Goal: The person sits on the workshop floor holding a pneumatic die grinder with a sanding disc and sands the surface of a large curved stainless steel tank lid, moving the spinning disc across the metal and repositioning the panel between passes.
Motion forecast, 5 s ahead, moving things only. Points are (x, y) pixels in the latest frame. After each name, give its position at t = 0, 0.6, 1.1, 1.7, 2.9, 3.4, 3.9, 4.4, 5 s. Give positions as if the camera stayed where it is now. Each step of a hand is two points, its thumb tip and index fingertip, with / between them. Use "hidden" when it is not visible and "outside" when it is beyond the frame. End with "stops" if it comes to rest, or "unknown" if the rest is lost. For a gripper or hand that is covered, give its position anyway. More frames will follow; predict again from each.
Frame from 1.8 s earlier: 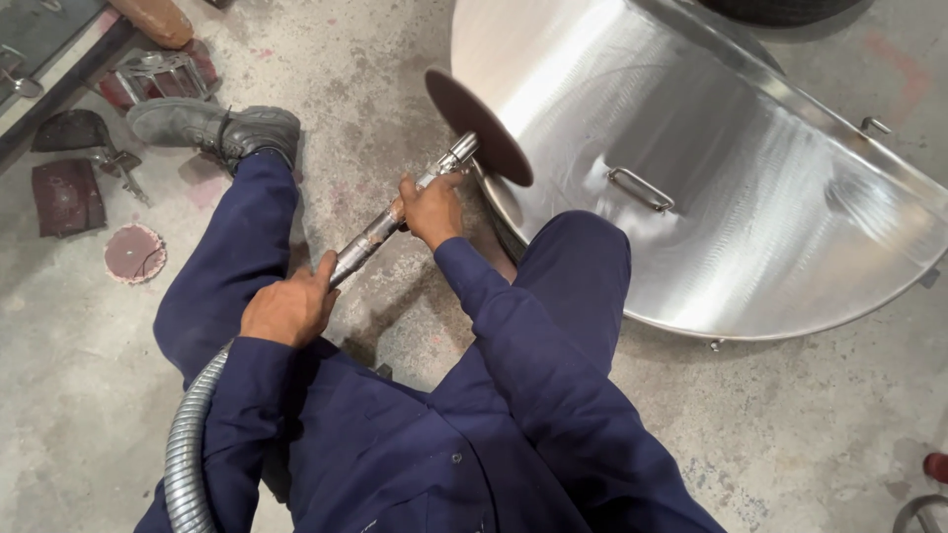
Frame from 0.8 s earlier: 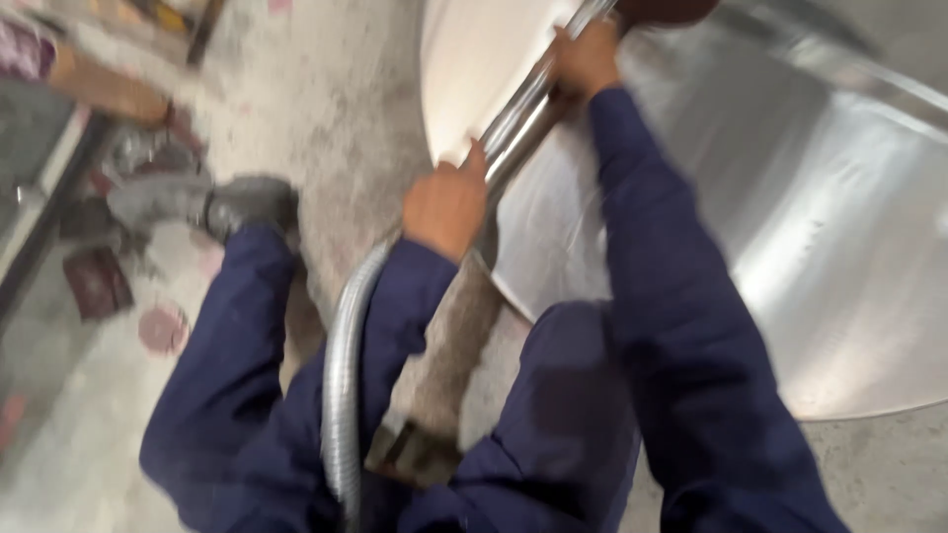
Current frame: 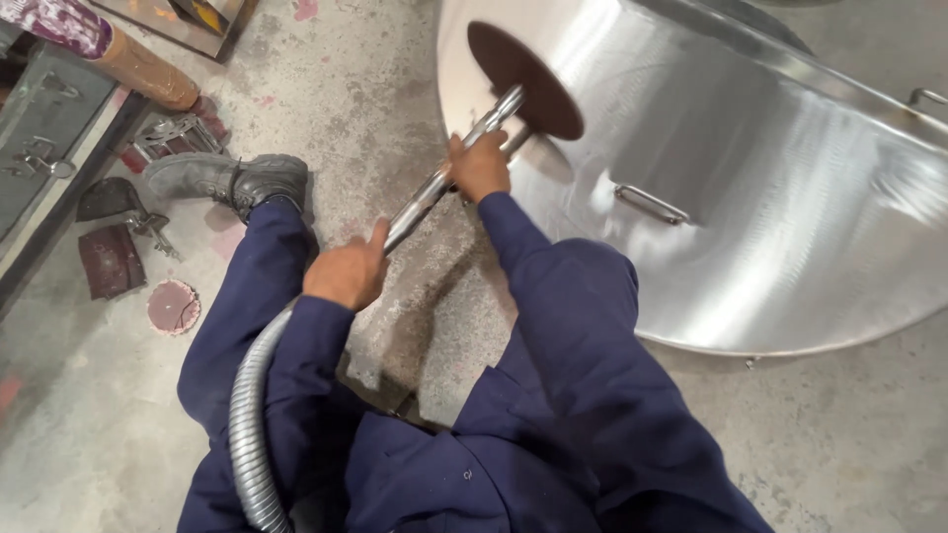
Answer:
metal grinder with sanding disc and flexible hose: (436, 185) (363, 262) (393, 207) (534, 61) (363, 254) (326, 285) (387, 197) (516, 55) (508, 97)
left hand: (381, 263)/(382, 220) (317, 345)/(307, 306) (349, 290)/(338, 247) (477, 135)/(484, 91) (305, 347)/(297, 304) (269, 375)/(263, 340) (341, 286)/(332, 234) (459, 130)/(464, 84) (448, 161)/(447, 145)
right hand: (454, 129)/(498, 130) (377, 212)/(425, 208) (406, 157)/(454, 151) (549, 11)/(553, 30) (376, 208)/(426, 202) (336, 236)/(389, 229) (401, 146)/(450, 145) (529, 11)/(548, 24) (522, 52)/(548, 60)

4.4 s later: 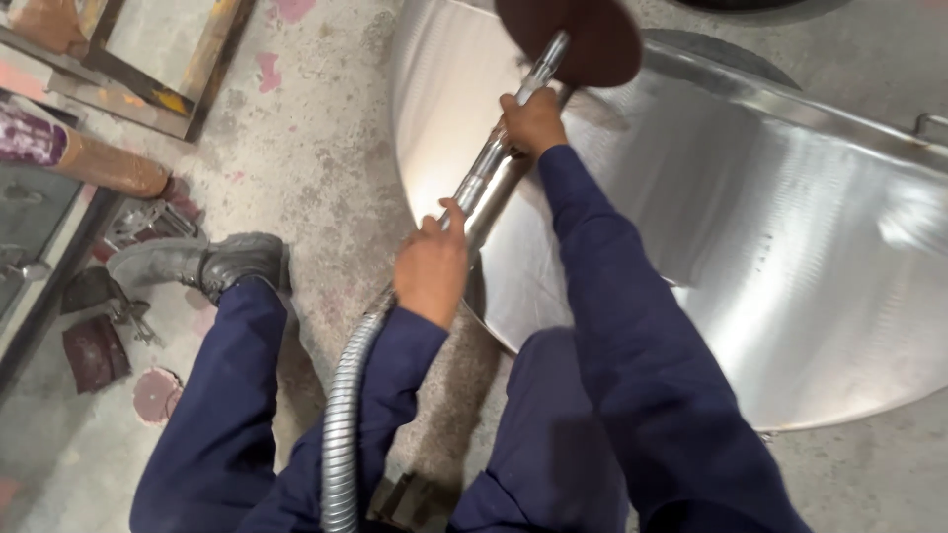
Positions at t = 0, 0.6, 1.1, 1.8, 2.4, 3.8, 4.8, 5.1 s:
metal grinder with sanding disc and flexible hose: (496, 148) (493, 194) (367, 366) (332, 391) (429, 183) (283, 341) (463, 116) (523, 74)
left hand: (444, 243)/(443, 198) (437, 275)/(433, 260) (308, 462)/(307, 440) (278, 489)/(274, 474) (362, 275)/(357, 259) (226, 437)/(230, 400) (398, 218)/(390, 182) (462, 159)/(455, 127)
right hand: (506, 94)/(528, 100) (502, 142)/(532, 142) (370, 311)/(425, 298) (333, 341)/(395, 310) (444, 124)/(478, 117) (282, 292)/(345, 266) (477, 63)/(513, 63) (545, 20)/(565, 30)

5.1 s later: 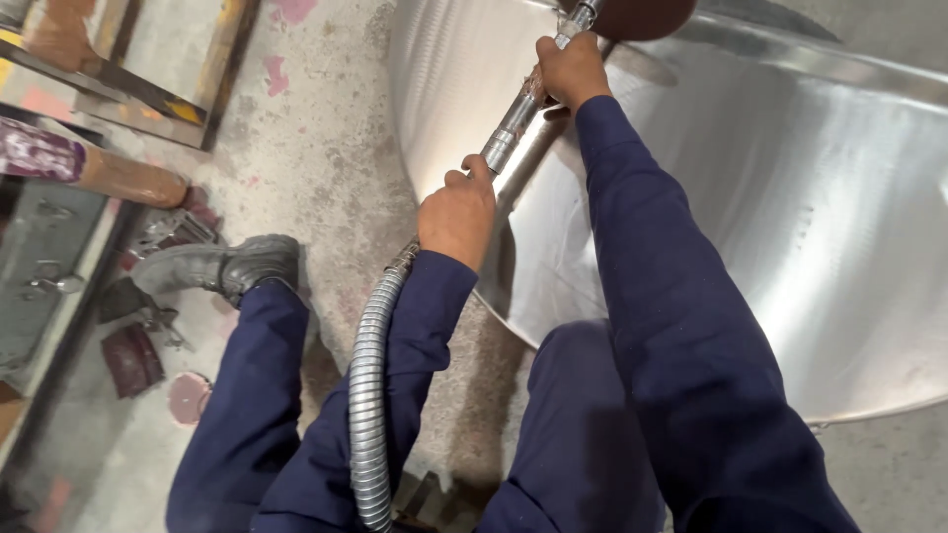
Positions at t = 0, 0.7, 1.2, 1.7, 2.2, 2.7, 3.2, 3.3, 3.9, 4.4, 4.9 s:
metal grinder with sanding disc and flexible hose: (527, 101) (367, 424) (319, 512) (319, 508) (319, 510) (335, 486) (332, 483) (323, 497) (303, 532) (298, 530) (295, 525)
left hand: (469, 195)/(460, 164) outside/(305, 500) outside outside outside outside outside outside outside outside outside
right hand: (547, 41)/(568, 47) (372, 353)/(426, 332) (319, 448)/(379, 416) (317, 460)/(372, 433) (318, 457)/(372, 432) (334, 438)/(387, 408) (333, 439)/(371, 402) (318, 462)/(357, 420) (297, 508)/(342, 463) (289, 509)/(333, 470) (286, 506)/(330, 466)

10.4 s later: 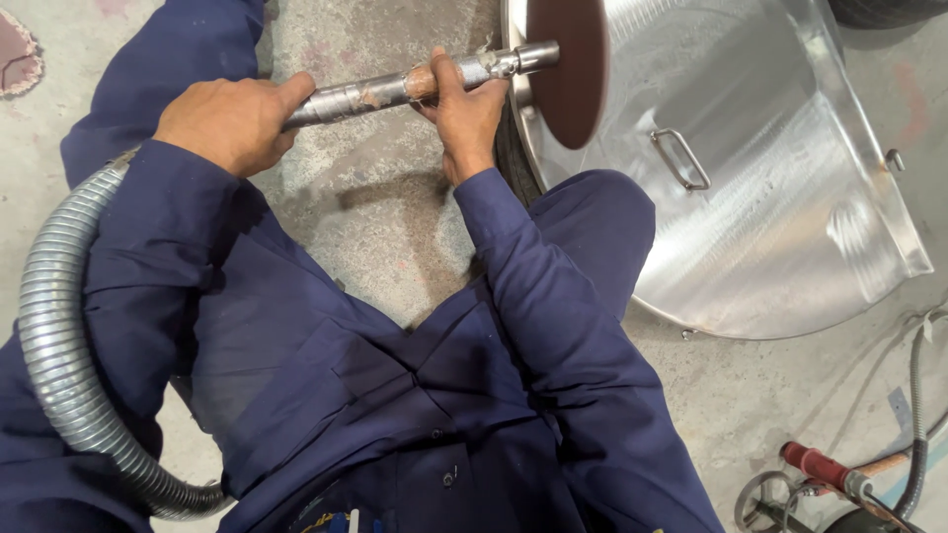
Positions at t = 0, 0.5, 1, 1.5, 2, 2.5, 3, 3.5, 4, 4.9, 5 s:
metal grinder with sanding disc and flexible hose: (407, 86) (396, 84) (389, 88) (389, 91) (388, 89) (388, 86) (384, 86) (382, 90) (386, 85) (396, 83) (396, 82)
left hand: (289, 131)/(297, 98) (277, 129)/(282, 94) (272, 127)/(287, 97) (272, 130)/(286, 103) (273, 129)/(284, 106) (275, 127)/(279, 104) (271, 134)/(280, 107) (271, 131)/(276, 108) (275, 132)/(277, 102) (285, 128)/(289, 97) (285, 124)/(292, 93)
right hand: (436, 52)/(465, 65) (425, 56)/(453, 68) (420, 58)/(443, 73) (419, 62)/(443, 75) (418, 58)/(443, 67) (414, 55)/(437, 65) (413, 55)/(435, 66) (410, 56)/(435, 63) (410, 54)/(434, 61) (423, 52)/(447, 63) (424, 51)/(449, 63)

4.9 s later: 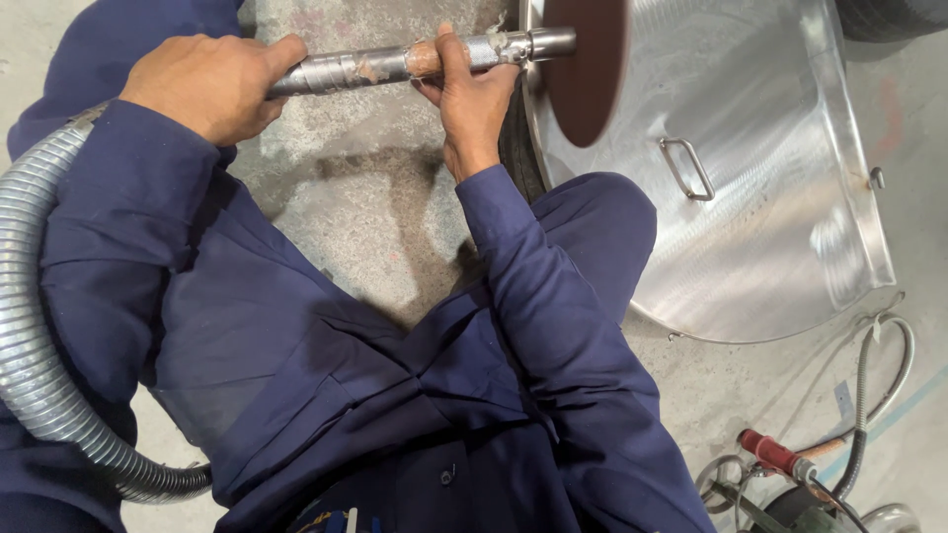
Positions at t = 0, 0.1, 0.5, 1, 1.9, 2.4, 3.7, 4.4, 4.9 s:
metal grinder with sanding disc and flexible hose: (409, 61) (409, 59) (405, 60) (404, 64) (417, 61) (430, 61) (427, 23) (425, 40) (418, 52)
left hand: (279, 101)/(285, 65) (279, 95)/(290, 60) (281, 110)/(285, 73) (281, 112)/(283, 74) (293, 103)/(300, 67) (299, 105)/(305, 70) (306, 79)/(294, 38) (323, 92)/(295, 59) (322, 104)/(296, 72)
right hand: (443, 30)/(466, 42) (444, 28)/(468, 43) (440, 22)/(471, 38) (438, 24)/(470, 38) (453, 26)/(480, 42) (466, 26)/(491, 43) outside/(491, 3) (469, 4)/(491, 23) (462, 15)/(489, 27)

